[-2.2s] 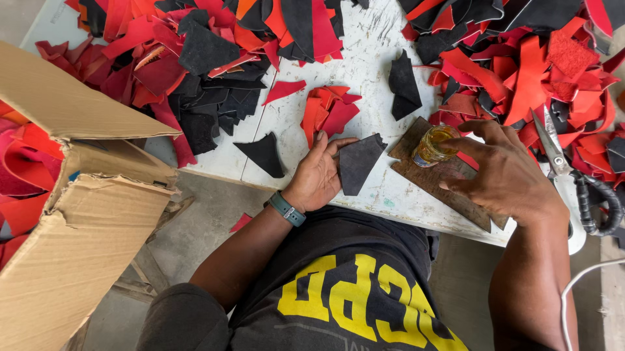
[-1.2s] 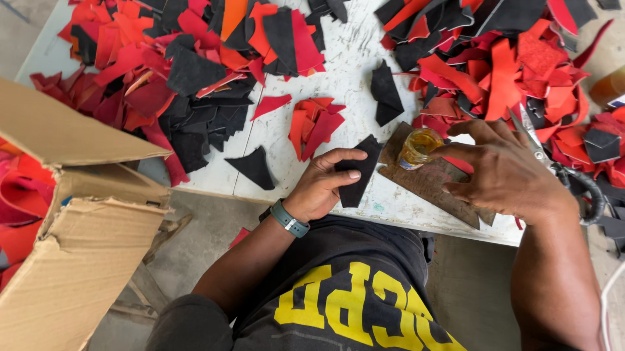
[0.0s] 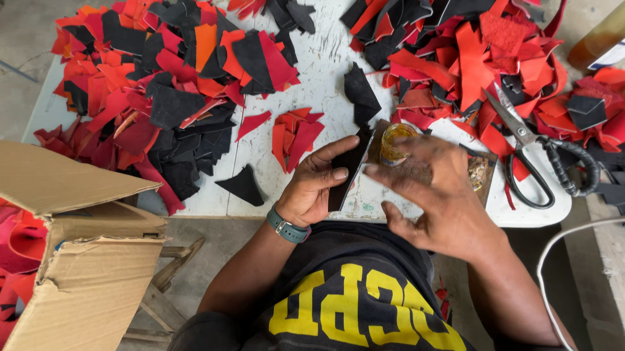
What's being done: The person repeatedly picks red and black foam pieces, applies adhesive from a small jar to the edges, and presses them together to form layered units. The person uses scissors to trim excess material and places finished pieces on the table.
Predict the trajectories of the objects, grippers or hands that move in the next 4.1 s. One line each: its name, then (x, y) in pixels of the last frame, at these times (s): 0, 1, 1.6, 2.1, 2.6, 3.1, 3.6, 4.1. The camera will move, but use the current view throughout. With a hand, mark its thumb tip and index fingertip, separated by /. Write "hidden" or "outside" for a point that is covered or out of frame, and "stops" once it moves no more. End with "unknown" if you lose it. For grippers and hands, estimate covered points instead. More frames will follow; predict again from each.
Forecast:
black four-sided foam piece: (349, 171) (347, 165) (345, 170) (336, 161) (348, 161) (348, 153) (347, 168) (332, 100)
left hand: (346, 173)/(357, 137) (344, 169)/(356, 135) (338, 179)/(351, 145) (331, 171)/(337, 141) (342, 176)/(351, 138) (340, 171)/(349, 132) (338, 183)/(350, 145) (313, 107)/(319, 97)
right hand: (386, 209)/(366, 176) (384, 186)/(367, 166) (380, 185)/(372, 142) (414, 171)/(391, 146) (412, 222)/(391, 178) (383, 233)/(352, 213) (394, 178)/(368, 146) (450, 165)/(476, 114)

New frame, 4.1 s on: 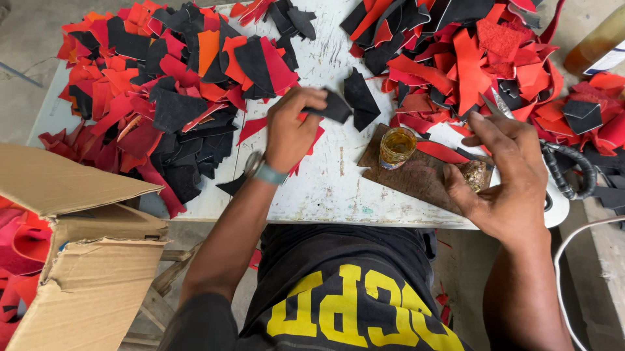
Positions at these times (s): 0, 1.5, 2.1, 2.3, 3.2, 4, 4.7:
black four-sided foam piece: (332, 105) (348, 87) stops
notched black foam piece: hidden (187, 99) (323, 150) (312, 151) (334, 176) (341, 173) (225, 123)
left hand: (314, 112)/(319, 102) (194, 112)/(188, 102) (312, 163)/(315, 155) (316, 169)/(313, 154) (312, 122)/(338, 137) (342, 170)/(339, 132) (224, 124)/(197, 101)
right hand: (448, 169)/(473, 119) (449, 173)/(466, 145) (436, 177)/(440, 142) (429, 175)/(431, 139) (432, 180)/(435, 142) (444, 179)/(450, 141) (528, 192)/(565, 151)

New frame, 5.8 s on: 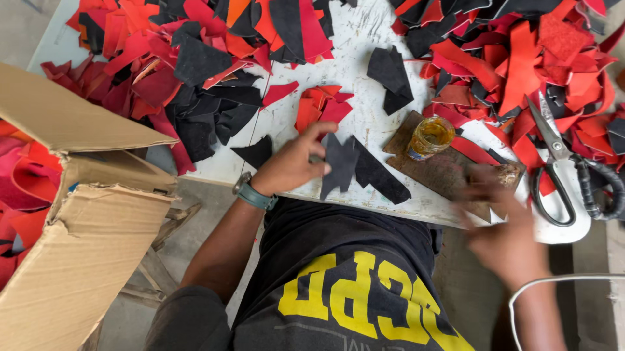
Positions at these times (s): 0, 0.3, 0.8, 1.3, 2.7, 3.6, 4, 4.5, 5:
long black foam strip: (379, 175) (379, 175) (528, 143) (466, 160) (529, 77) stops
notched black foam piece: (339, 164) (337, 178) (369, 179) stops
small glass adhesive jar: (430, 137) (430, 137) (430, 137) (429, 134) (397, 120) stops
left hand: (327, 171)/(334, 127) (325, 183)/(332, 143) (349, 162)/(346, 135) (432, 161)/(422, 83) (314, 169)/(311, 152) (256, 96)/(252, 95) (256, 101)/(252, 87) (262, 82)/(251, 73) (291, 97)/(288, 66)
right hand: (460, 213)/(468, 195) (406, 202)/(413, 167) (577, 156)/(620, 112) (474, 141)/(479, 96) (469, 158)/(474, 104) (440, 154)/(446, 103) (390, 158)/(396, 123) (410, 149)/(406, 111) (439, 153)/(441, 111)

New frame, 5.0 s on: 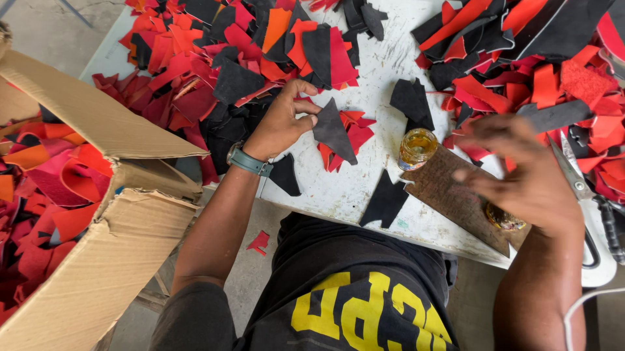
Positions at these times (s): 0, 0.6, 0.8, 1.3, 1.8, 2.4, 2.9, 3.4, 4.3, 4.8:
triangular black foam piece: (334, 132) (393, 155) (379, 180) (376, 182) (377, 179) (358, 164) (359, 167) (386, 168) (383, 153) (383, 144)
left hand: (315, 119)/(315, 91) (389, 169)/(397, 144) (375, 177)/(390, 148) (372, 179)/(391, 151) (374, 176)/(392, 149) (350, 179)/(361, 144) (350, 181)/(358, 154) (373, 181)/(390, 150) (370, 171)/(383, 140) (371, 166)/(384, 129)
right hand: (456, 184)/(460, 144) (400, 193)/(439, 137) (429, 212)/(431, 162) (408, 212)/(417, 169) (396, 221)/(399, 187) (429, 184)/(422, 144) (449, 180)/(425, 147) (414, 225)/(407, 176) (394, 216)/(393, 175) (397, 214)/(389, 190)

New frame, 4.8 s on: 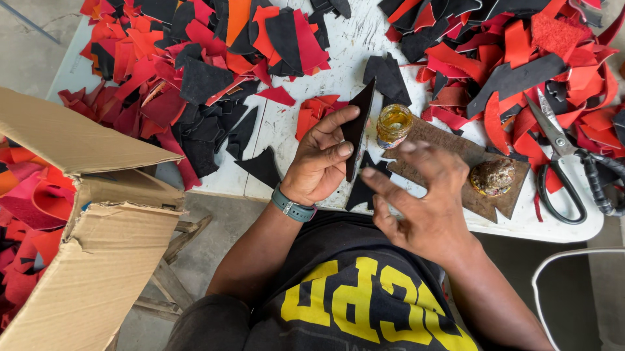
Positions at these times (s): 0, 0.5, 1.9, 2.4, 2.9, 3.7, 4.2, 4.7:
triangular black foam piece: (357, 125) (360, 127) (359, 166) (361, 150) (352, 140) (382, 74) stops
forked black foam piece: hidden hidden hidden hidden hidden hidden (246, 133) (249, 105)
left hand: (349, 149)/(358, 110) (350, 152)/(359, 113) (341, 186)/(364, 142) (351, 170)/(368, 127) (344, 152)/(352, 115) (355, 77)/(383, 72) (235, 93)/(229, 87) (259, 108)/(247, 98)
right hand: (381, 195)/(368, 171) (370, 217)/(356, 196) (403, 167)/(402, 120) (377, 205)/(363, 178) (375, 217)/(356, 201) (447, 195)/(454, 168) (434, 181)/(446, 148) (432, 182)/(441, 150)

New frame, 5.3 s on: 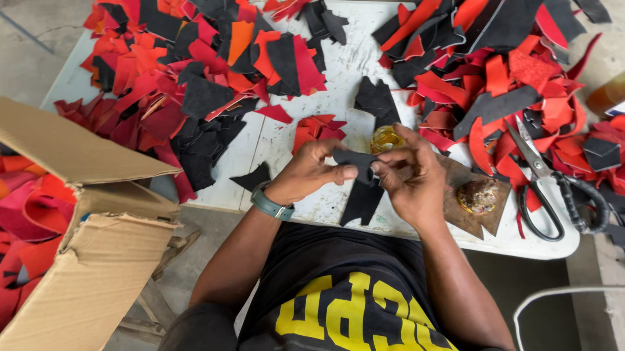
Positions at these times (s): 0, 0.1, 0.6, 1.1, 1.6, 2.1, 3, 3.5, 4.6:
forked black foam piece: (357, 165) (370, 176) (386, 162) (377, 167) (397, 177) (426, 166) (422, 169) stops
left hand: (353, 170)/(356, 162) (342, 161)/(358, 174) (365, 175)/(368, 148) (364, 179)/(370, 127) (363, 192)/(360, 163) (406, 196)/(409, 195) (402, 195)/(414, 195) (399, 216)/(412, 197) (416, 199)/(424, 194)
right hand: (373, 166)/(397, 126) (386, 166)/(406, 130) (405, 168)/(446, 126) (391, 174)/(427, 129) (419, 168)/(458, 119) (446, 151)/(456, 116) (445, 155)/(453, 124) (447, 158)/(443, 117) (440, 162)/(438, 111)

